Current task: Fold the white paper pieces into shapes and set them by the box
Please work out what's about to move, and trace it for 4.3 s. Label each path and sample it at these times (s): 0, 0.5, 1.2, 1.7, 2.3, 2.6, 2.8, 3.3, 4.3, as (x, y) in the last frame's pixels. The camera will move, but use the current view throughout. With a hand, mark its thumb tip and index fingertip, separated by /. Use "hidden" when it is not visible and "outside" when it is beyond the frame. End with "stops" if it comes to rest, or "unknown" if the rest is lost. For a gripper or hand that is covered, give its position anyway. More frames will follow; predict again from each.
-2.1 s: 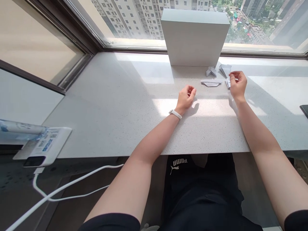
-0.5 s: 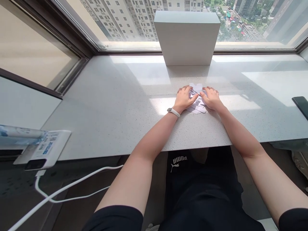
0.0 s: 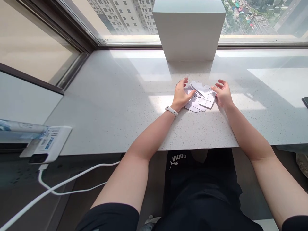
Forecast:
pile of white folded paper pieces: (200, 98) (201, 99) (198, 101) (197, 98) (198, 92) (205, 89) (200, 91) (198, 100) (198, 100)
left hand: (195, 91)/(189, 77) (194, 86)/(190, 78) (197, 92)/(196, 84) (194, 90)/(194, 84) (194, 82)/(191, 74) (185, 77)/(187, 75) (179, 75)/(186, 76) (193, 82)/(190, 78) (193, 88)/(193, 80)
right hand: (209, 87)/(214, 77) (211, 86)/(210, 80) (199, 113)/(195, 93) (198, 105)/(198, 85) (201, 89)/(201, 83) (210, 80)/(211, 75) (202, 88)/(204, 80) (200, 100)/(207, 87) (200, 102)/(202, 99)

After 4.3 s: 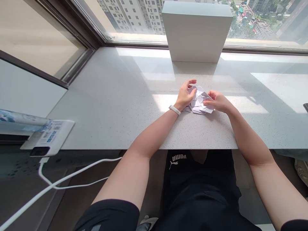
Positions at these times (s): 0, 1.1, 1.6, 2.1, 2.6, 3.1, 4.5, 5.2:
pile of white folded paper pieces: (200, 101) (193, 97) (201, 102) (198, 97) (146, 86) (136, 81) (136, 86) (136, 86)
left hand: (196, 89)/(197, 81) (183, 74)/(183, 72) (199, 89)/(198, 85) (206, 108)/(205, 97) (159, 84)/(153, 80) (154, 77)/(143, 75) (203, 101)/(205, 100) (203, 101)/(205, 100)
right hand: (203, 103)/(205, 100) (200, 102)/(198, 92) (212, 86)/(208, 85) (214, 83)/(210, 83) (203, 96)/(202, 96) stops

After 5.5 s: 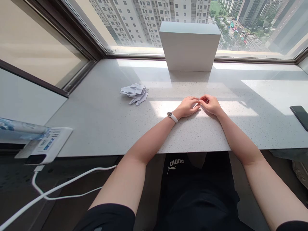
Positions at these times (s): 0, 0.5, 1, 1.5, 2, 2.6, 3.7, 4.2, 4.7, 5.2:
pile of white folded paper pieces: (135, 94) (135, 94) (138, 94) (148, 91) (192, 102) (200, 107) (198, 110) stops
white folded paper cone: hidden hidden hidden hidden hidden hidden (199, 100) (200, 89) (195, 87) (189, 85)
left hand: (199, 107)/(201, 105) (194, 98)/(195, 98) (134, 88)/(129, 87) (151, 90)/(147, 87) (193, 106)/(191, 97) (206, 110)/(204, 100) (195, 96)/(193, 98) (194, 93)/(191, 89) (199, 97)/(197, 96) (192, 92)/(192, 93)
right hand: (198, 101)/(198, 102) (200, 100)/(200, 101) (201, 100)/(200, 101) (200, 99)/(200, 101) (205, 92)/(206, 95) (203, 93)/(206, 96) (201, 98)/(202, 99) (206, 92)/(207, 93) (198, 98)/(200, 97) (200, 100)/(204, 99)

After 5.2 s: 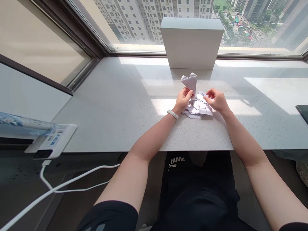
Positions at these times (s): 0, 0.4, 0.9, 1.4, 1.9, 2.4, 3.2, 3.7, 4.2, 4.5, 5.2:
white folded paper cone: (190, 83) (190, 83) (193, 83) (195, 85) (200, 88) (194, 83) (192, 82) (191, 81) (187, 79) stops
white folded paper cone: hidden (205, 100) (205, 96) (202, 88) (204, 87) (196, 82) (194, 81) (193, 81) (189, 78) stops
left hand: (194, 90)/(194, 91) (194, 91)/(193, 91) (195, 92)/(194, 93) (198, 93)/(198, 94) (201, 95)/(200, 97) (196, 91)/(196, 92) (194, 90)/(193, 92) (193, 89)/(193, 91) (190, 87)/(190, 89) stops
right hand: (202, 99)/(205, 97) (203, 104)/(206, 101) (207, 100)/(208, 100) (202, 92)/(203, 93) (200, 92)/(203, 94) (202, 97)/(203, 95) (200, 106)/(201, 98) (207, 98)/(210, 91) (202, 105)/(203, 94) (205, 100)/(204, 95) (207, 91)/(206, 90)

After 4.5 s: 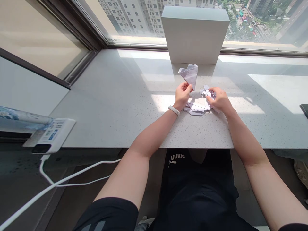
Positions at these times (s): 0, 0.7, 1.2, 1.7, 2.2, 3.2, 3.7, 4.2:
white folded paper cone: (190, 75) (188, 74) (182, 71) (181, 70) stops
white folded paper cone: (192, 74) (190, 73) (184, 71) stops
left hand: (192, 83)/(192, 86) (192, 81)/(191, 85) (188, 77)/(186, 83) stops
right hand: (206, 97)/(206, 92) (209, 88)/(208, 86) (197, 107)/(191, 94) (208, 87)/(207, 83) (204, 92)/(207, 76) (212, 91)/(208, 89) (213, 93)/(209, 90) (205, 99)/(205, 94)

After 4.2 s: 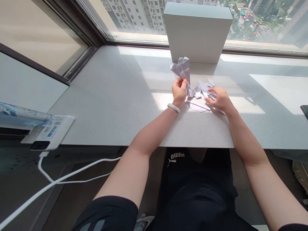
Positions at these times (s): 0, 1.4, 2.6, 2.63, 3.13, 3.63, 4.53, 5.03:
white folded paper cone: (181, 69) (175, 66) (176, 67) stops
white folded paper cone: (184, 68) (177, 66) (178, 66) (179, 66) (186, 67) stops
narrow folded white paper strip: hidden hidden hidden hidden (224, 88) (221, 84) (216, 77) (215, 85)
left hand: (188, 75)/(186, 81) (182, 70)/(181, 76) (184, 69)/(182, 76) (185, 70)/(183, 77) (186, 71)/(184, 77) stops
right hand: (206, 99)/(205, 93) (223, 86)/(220, 84) (217, 98)/(220, 91) (217, 98)/(220, 90) (221, 93)/(226, 80) unknown

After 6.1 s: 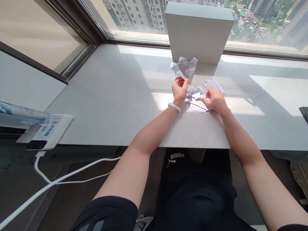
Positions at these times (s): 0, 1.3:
white folded paper cone: (181, 69) (193, 74)
white folded paper cone: (190, 69) (204, 75)
left hand: (191, 72)/(187, 79) (200, 82)/(197, 85)
right hand: (200, 98)/(202, 94) (210, 82)/(213, 82)

